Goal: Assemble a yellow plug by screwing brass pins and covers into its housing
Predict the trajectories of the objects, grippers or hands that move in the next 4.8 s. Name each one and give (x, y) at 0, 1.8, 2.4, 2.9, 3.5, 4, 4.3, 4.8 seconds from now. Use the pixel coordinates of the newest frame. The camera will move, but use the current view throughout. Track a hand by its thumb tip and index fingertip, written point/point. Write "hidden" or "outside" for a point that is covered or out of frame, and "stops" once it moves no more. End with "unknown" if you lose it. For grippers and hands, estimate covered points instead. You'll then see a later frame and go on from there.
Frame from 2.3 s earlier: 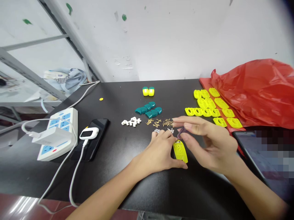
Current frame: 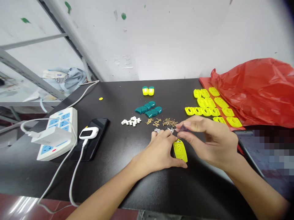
purple-handled screwdriver: (181, 130) (181, 130) (182, 130) (179, 132) (180, 135) (178, 134) (178, 134) (180, 132)
right hand: (181, 135)/(182, 133) (182, 133)/(183, 136) (181, 134)/(186, 136) (180, 134)/(184, 140) (181, 136)/(188, 150) (179, 136)/(181, 147) (183, 138)/(177, 139) (180, 134)/(188, 145)

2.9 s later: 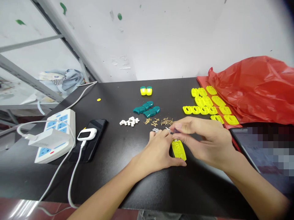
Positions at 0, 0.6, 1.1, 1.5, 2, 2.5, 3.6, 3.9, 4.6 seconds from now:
purple-handled screwdriver: (176, 131) (176, 134) (174, 133) (175, 133) (177, 131) (176, 131) (202, 111) (203, 110) (204, 121)
left hand: (188, 167)/(179, 139) (192, 159)/(179, 136) (188, 155)/(177, 142) unknown
right hand: (176, 133)/(180, 139) (177, 135)/(184, 149) (176, 135)/(177, 146) (179, 137)/(173, 138) (176, 133)/(184, 144) (177, 135)/(177, 138) (201, 109)/(208, 98) (205, 107)/(217, 95) (198, 115)/(200, 108)

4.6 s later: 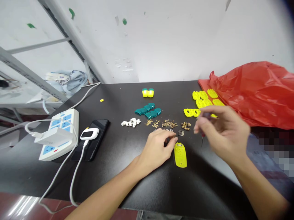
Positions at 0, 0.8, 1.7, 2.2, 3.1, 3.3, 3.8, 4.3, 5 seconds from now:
purple-handled screwdriver: (204, 123) (189, 140) (193, 148) (217, 149) (228, 174) (234, 165) hidden hidden (201, 131)
small silver clip: hidden (175, 142) (180, 146) hidden hidden hidden (177, 146) stops
small brass terminal: hidden hidden hidden hidden hidden hidden hidden (191, 128) (191, 134)
left hand: (176, 138)/(178, 137) (175, 140)/(172, 144) (185, 170)/(181, 149) (180, 168)/(183, 134) (178, 166)/(182, 136) (179, 167)/(182, 136) (180, 170)/(184, 139) stops
right hand: (199, 118)/(201, 111) (177, 142)/(177, 145) (185, 147)/(186, 154) (189, 149)/(183, 154) (189, 159)/(182, 157) (187, 153)/(185, 155) (194, 126)/(187, 124) (196, 129)/(192, 130) (195, 134)/(193, 135)

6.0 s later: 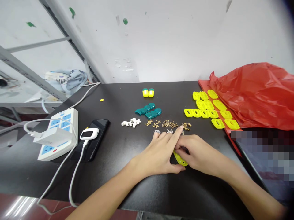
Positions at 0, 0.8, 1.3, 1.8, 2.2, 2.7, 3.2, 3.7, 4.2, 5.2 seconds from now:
purple-handled screwdriver: (185, 150) (193, 155) (210, 136) (196, 123) (189, 125) (188, 125) (188, 125) (188, 126) (198, 126) (194, 141)
brass pin: hidden hidden hidden hidden hidden hidden hidden hidden (152, 119) (177, 142)
left hand: (184, 170)/(183, 126) (179, 169)/(185, 128) (179, 167)/(181, 133) (154, 127)/(157, 126) (157, 129)/(160, 127) (159, 131)/(162, 129) (149, 125)/(152, 124) (142, 124)/(145, 124) (150, 121)/(151, 124) (180, 147)/(178, 151)
right hand: (181, 150)/(184, 158) (188, 156)/(184, 162) (219, 109)/(215, 116) (200, 116)/(202, 115) (188, 123)/(187, 119) (189, 123)/(188, 119) (190, 124)/(190, 119) (190, 125)/(189, 119) (199, 125)/(203, 115) (174, 144)/(182, 142)

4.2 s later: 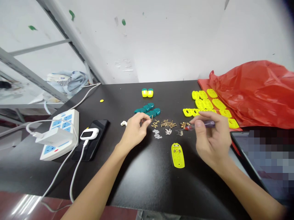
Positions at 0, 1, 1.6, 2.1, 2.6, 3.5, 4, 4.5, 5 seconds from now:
yellow plug housing: (178, 155) (178, 155) (178, 155) (177, 156) (174, 152) (175, 152) (176, 153) (174, 150) (174, 150)
purple-handled screwdriver: (195, 126) (191, 140) (185, 144) (185, 146) (184, 149) (185, 152) (186, 150) (184, 150) (183, 149)
brass pin: (151, 119) (174, 141) (171, 138) (175, 148) (176, 154) (175, 152) (176, 152) hidden hidden
left hand: (149, 121)/(150, 124) (178, 147)/(176, 151) (175, 132)/(172, 144) (176, 163)/(182, 126) (181, 167)/(181, 132) (181, 168)/(180, 135) (180, 166)/(181, 134) (151, 125)/(153, 125) (152, 125)/(152, 127)
right hand: (196, 124)/(200, 114) (171, 143)/(179, 141) (177, 140)/(172, 143) (179, 146)/(182, 152) (179, 154)/(183, 161) (179, 154)/(183, 160) (180, 153)/(185, 158) (178, 152)/(182, 158) (179, 152)/(182, 156)

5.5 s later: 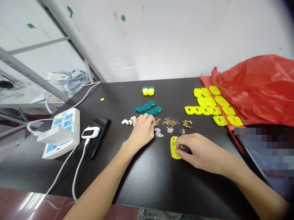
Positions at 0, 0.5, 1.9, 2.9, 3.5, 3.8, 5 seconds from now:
purple-handled screwdriver: (185, 148) (192, 138) (194, 140) (190, 142) (190, 142) (190, 141) (191, 121)
brass pin: hidden (170, 126) (182, 142) (179, 144) (180, 144) hidden hidden
left hand: (152, 123)/(153, 126) (171, 128)/(174, 124) (174, 155)/(185, 129) (175, 152)/(185, 130) (174, 153)/(188, 130) (168, 149)/(187, 127) (181, 165)/(183, 143)
right hand: (180, 150)/(184, 155) (177, 137)/(177, 138) (185, 143)/(193, 149) (184, 144)/(190, 150) (184, 144)/(187, 150) (184, 144)/(188, 148) (193, 118)/(191, 117)

